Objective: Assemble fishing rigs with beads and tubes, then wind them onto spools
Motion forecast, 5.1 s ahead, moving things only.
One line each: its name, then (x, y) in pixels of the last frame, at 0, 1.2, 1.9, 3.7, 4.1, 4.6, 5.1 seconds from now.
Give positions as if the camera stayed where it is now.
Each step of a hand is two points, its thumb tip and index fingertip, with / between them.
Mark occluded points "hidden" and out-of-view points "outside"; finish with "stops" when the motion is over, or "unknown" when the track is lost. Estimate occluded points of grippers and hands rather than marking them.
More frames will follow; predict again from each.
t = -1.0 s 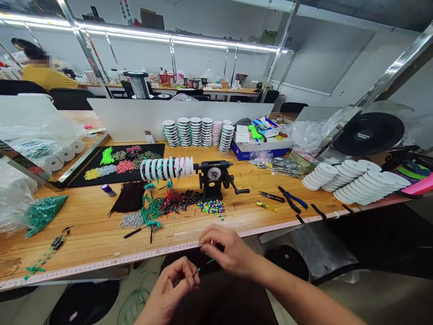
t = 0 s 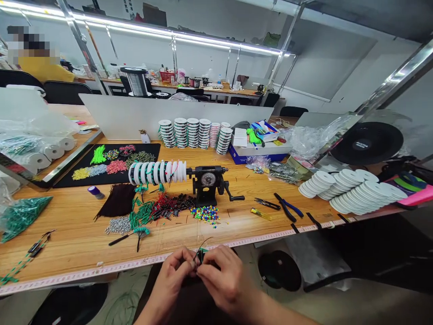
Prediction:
fishing line rig with beads and tubes: (200, 258) (193, 241) (196, 241) (199, 236) (191, 228) (198, 238) (196, 247)
left hand: (196, 262)/(190, 271) (189, 248)/(193, 254) (195, 246)/(192, 252) (198, 244)/(193, 246) (179, 239)/(193, 235) (194, 238)/(187, 244) (197, 244)/(190, 253)
right hand: (203, 269)/(198, 276) (199, 240)/(194, 242) (195, 231)/(194, 235) (192, 251)/(187, 250) (191, 225)/(187, 229) (201, 222)/(198, 224) (199, 252)/(200, 255)

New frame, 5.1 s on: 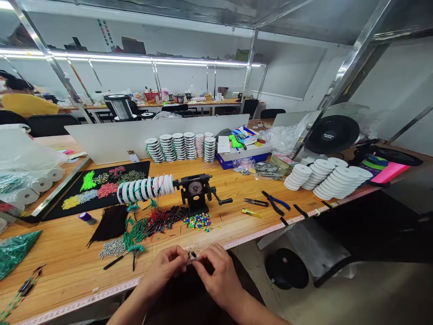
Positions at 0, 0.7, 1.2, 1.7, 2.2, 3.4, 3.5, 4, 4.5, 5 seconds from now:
fishing line rig with beads and tubes: (191, 256) (187, 244) (192, 255) (190, 249) (194, 253) (191, 257) (191, 257) (190, 260) (189, 261) (187, 259)
left hand: (191, 253)/(186, 264) (184, 256)/(194, 254) (189, 255)/(191, 260) (186, 257)/(193, 258) (190, 253)/(190, 258) (188, 259)/(191, 262) (188, 259)/(191, 262) (187, 263)/(190, 262) (186, 262)/(186, 265) (184, 262)/(184, 268)
right hand: (195, 262)/(196, 264) (183, 237)/(184, 243) (192, 259)/(191, 262) (190, 242)/(187, 249) (197, 250)/(197, 254) (189, 263)/(191, 264) (189, 264)/(191, 265) (184, 269)/(194, 270) (185, 268)/(193, 271) (181, 265)/(189, 269)

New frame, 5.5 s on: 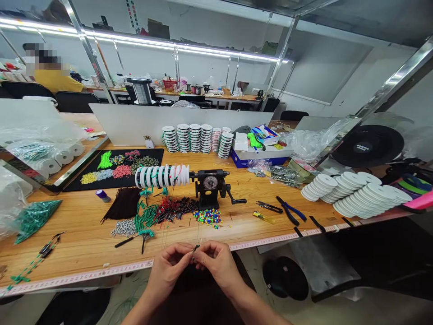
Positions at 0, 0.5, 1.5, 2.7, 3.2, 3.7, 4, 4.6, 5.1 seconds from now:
fishing line rig with beads and tubes: (196, 250) (196, 251) (194, 246) (198, 244) (200, 243) (202, 251) (200, 273) (199, 272) (199, 262)
left hand: (194, 254)/(192, 257) (195, 254)/(193, 258) (193, 250)/(192, 252) (198, 246)/(195, 252) (197, 247)/(202, 240) (202, 251)/(202, 257) (205, 273)/(201, 286) (129, 240)/(129, 243) (182, 270)/(188, 271)
right hand: (191, 253)/(194, 256) (194, 254)/(196, 256) (194, 234)/(195, 239) (204, 245)/(200, 250) (204, 246)/(200, 251) (209, 255)/(201, 254) (207, 280)/(197, 278) (203, 281)/(196, 283) (203, 269)/(197, 273)

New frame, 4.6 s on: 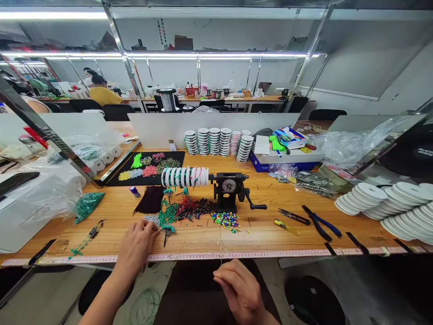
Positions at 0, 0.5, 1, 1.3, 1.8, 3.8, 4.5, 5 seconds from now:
fishing line rig with beads and tubes: (217, 269) (217, 260) (218, 260) (217, 260) (217, 263) (219, 271) stops
green T-shaped rig connector: hidden (213, 267) (215, 269) (216, 269) (214, 270) (219, 279) (220, 276) (220, 274)
left hand: (156, 230)/(156, 232) (201, 264)/(206, 265) (209, 268)/(216, 274) (211, 270)/(215, 274) (212, 285)/(216, 286) unknown
right hand: (221, 278)/(214, 279) (220, 267)/(215, 270) (221, 265)/(217, 268) (220, 267)/(215, 269) (229, 276)/(225, 273) (226, 283)/(229, 293) unknown

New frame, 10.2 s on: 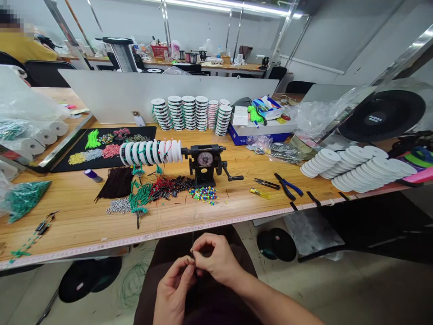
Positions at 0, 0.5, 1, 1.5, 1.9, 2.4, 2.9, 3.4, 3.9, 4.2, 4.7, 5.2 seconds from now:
blue-handled pliers: (286, 184) (286, 184) (286, 184) (286, 184) (286, 184) (286, 184) (286, 184) (286, 184) (286, 184) (282, 176) (282, 200) (221, 273)
fishing line rig with beads and tubes: (193, 255) (191, 256) (191, 268) (195, 271) (194, 278) (198, 280) (198, 278) (200, 274) (199, 267) (199, 263) (198, 257) (205, 261)
green T-shaped rig connector: (196, 263) (195, 264) (194, 271) (212, 267) (205, 276) hidden hidden hidden hidden hidden (202, 255) hidden
left hand: (192, 267)/(194, 262) (192, 267)/(194, 264) (187, 279)/(191, 284) (184, 290)/(196, 294) (188, 295)/(201, 295) (191, 296)/(206, 295) (192, 293)/(204, 297) (200, 277)/(201, 280) unknown
right hand: (192, 255)/(192, 256) (189, 254)/(190, 256) (191, 265)/(186, 262) (196, 275)/(196, 262) (199, 279)/(195, 282) (206, 277)/(204, 283) (202, 277)/(200, 280) (207, 277)/(207, 282) (209, 264)/(209, 260) (282, 190)/(281, 185) (285, 203)/(273, 210) (225, 291)/(220, 299)

